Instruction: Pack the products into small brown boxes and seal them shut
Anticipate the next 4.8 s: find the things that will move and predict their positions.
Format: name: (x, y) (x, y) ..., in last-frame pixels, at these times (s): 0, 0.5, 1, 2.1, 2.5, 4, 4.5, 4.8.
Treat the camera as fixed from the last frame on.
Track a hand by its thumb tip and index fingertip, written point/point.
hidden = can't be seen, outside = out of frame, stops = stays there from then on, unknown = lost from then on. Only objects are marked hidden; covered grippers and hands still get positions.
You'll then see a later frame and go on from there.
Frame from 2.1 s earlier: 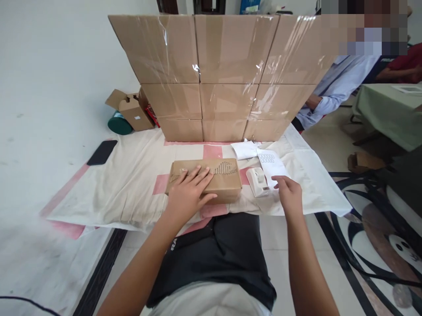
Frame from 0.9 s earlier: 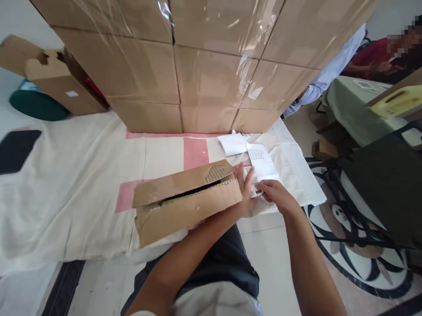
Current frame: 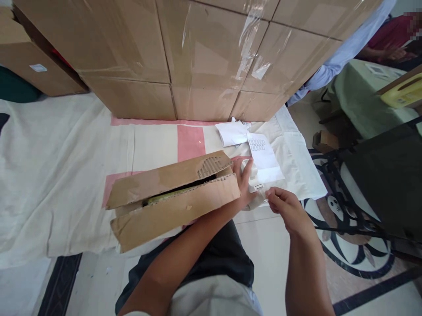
small brown box with torn patch: (175, 198) (175, 198) (175, 198) (176, 186) (178, 187) (173, 157) (174, 167) (174, 167)
white label sheet: (264, 157) (264, 157) (264, 157) (264, 157) (264, 157) (266, 161) (298, 159) (296, 161)
strip of clear tape: (262, 193) (254, 193) (271, 211) (135, 198) (138, 191) (154, 165) stops
left hand: (260, 189)/(252, 160) (261, 187)/(252, 160) (270, 212)/(270, 201) (156, 195)/(153, 189) (159, 192)/(147, 164) (148, 154)/(138, 132) (294, 166)/(291, 154) (296, 166)/(293, 163)
right hand: (263, 191)/(271, 202) (255, 192)/(263, 203) (276, 218)/(275, 228) (191, 206)/(192, 171) (189, 206)/(192, 171) (266, 148)/(267, 149) (304, 164)/(308, 142) (309, 169)/(312, 141)

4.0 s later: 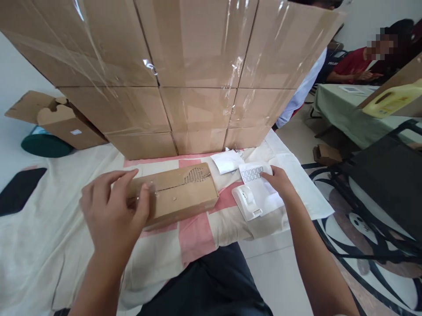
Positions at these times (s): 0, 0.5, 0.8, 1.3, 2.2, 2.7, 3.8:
small brown box with torn patch: (173, 193) (173, 203) (173, 203) (173, 203) (173, 203) (173, 208) (176, 210)
white label sheet: (262, 184) (282, 184) (281, 185) (276, 187) (267, 178) stops
left hand: (152, 194)/(145, 178) (279, 191)/(275, 180) (280, 192)/(278, 188) (266, 179)/(263, 184) (258, 219)/(258, 223) (174, 234)/(175, 189) (179, 236)/(187, 197)
right hand: (259, 172)/(261, 173) (287, 189)/(287, 168) (291, 193)/(287, 168) (286, 182)/(287, 159) (256, 213)/(268, 225) (222, 212)/(220, 218) (209, 223)/(209, 230)

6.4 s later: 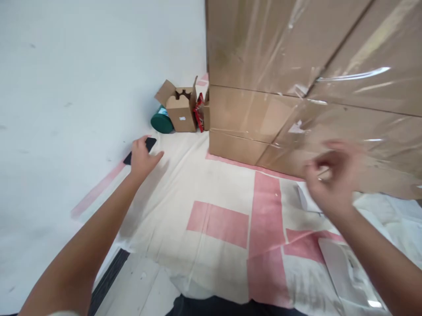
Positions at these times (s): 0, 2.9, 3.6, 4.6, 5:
small brown box with notched flaps: (180, 109) (180, 109) (245, 218) (313, 261) (256, 225)
green can: (162, 122) (162, 122) (190, 171) (239, 210) (282, 245)

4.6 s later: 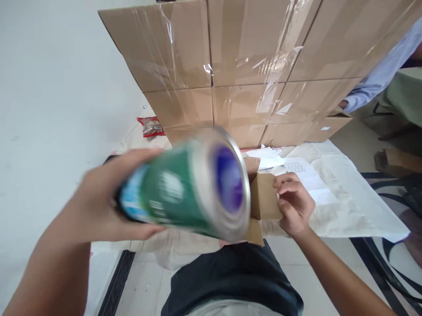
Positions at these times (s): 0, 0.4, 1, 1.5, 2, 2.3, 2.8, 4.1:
small brown box with notched flaps: (258, 200) (220, 193) (216, 194) (215, 181) (222, 183) (214, 186) stops
green can: (202, 185) (228, 194) (220, 178) stops
right hand: (276, 200)/(278, 198) (275, 196)/(283, 192) (270, 215)/(248, 197) (255, 187)/(269, 161) (278, 191)/(271, 177) (305, 201)/(300, 205) (289, 196)/(300, 211) (298, 212)/(315, 234)

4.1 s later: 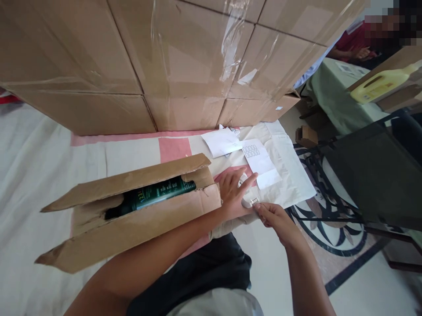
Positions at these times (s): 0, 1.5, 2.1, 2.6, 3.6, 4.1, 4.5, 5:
small brown box with notched flaps: (138, 212) (138, 212) (138, 212) (138, 212) (150, 197) (158, 191) (158, 192) (150, 195)
strip of clear tape: (254, 204) (257, 210) (257, 224) (205, 240) (153, 236) (151, 202) (152, 200) (139, 200)
left hand: (257, 205)/(256, 175) (258, 208)/(256, 178) (260, 228)/(258, 218) (195, 252)/(203, 252) (136, 254)/(135, 260) (151, 197)/(148, 192) (144, 186)/(141, 167) (132, 182)/(120, 159)
right hand: (254, 203)/(266, 219) (260, 210)/(262, 221) (271, 241)/(271, 252) (203, 251)/(212, 259) (180, 206)/(170, 170) (184, 199)/(172, 176) (183, 201)/(171, 178) (259, 161)/(257, 150)

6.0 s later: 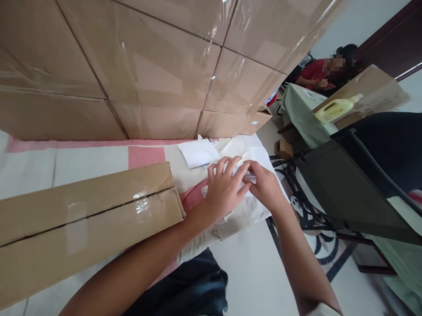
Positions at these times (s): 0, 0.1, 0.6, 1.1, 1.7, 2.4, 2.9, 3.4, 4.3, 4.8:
small brown box with notched flaps: (89, 228) (89, 228) (89, 228) (89, 228) (89, 228) (89, 228) (89, 228) (89, 228) (83, 214) (80, 206)
white label sheet: (247, 178) (248, 177) (253, 171) (253, 176) (256, 176) (251, 166) (239, 163) (236, 157) stops
left hand: (247, 178)/(249, 163) (243, 175)/(249, 163) (242, 176)/(244, 166) (235, 180)/(239, 176) (244, 182)/(242, 177) (235, 170)/(236, 176) (231, 168)/(233, 171) (212, 254)/(218, 240) unknown
right hand: (245, 176)/(242, 166) (246, 178)/(242, 164) (251, 177)/(248, 173) (252, 183)/(245, 180) (250, 184)/(248, 185) (255, 182)/(242, 179) (237, 184)/(233, 172) (223, 185)/(219, 182) (159, 186)/(157, 166) (159, 189)/(150, 169)

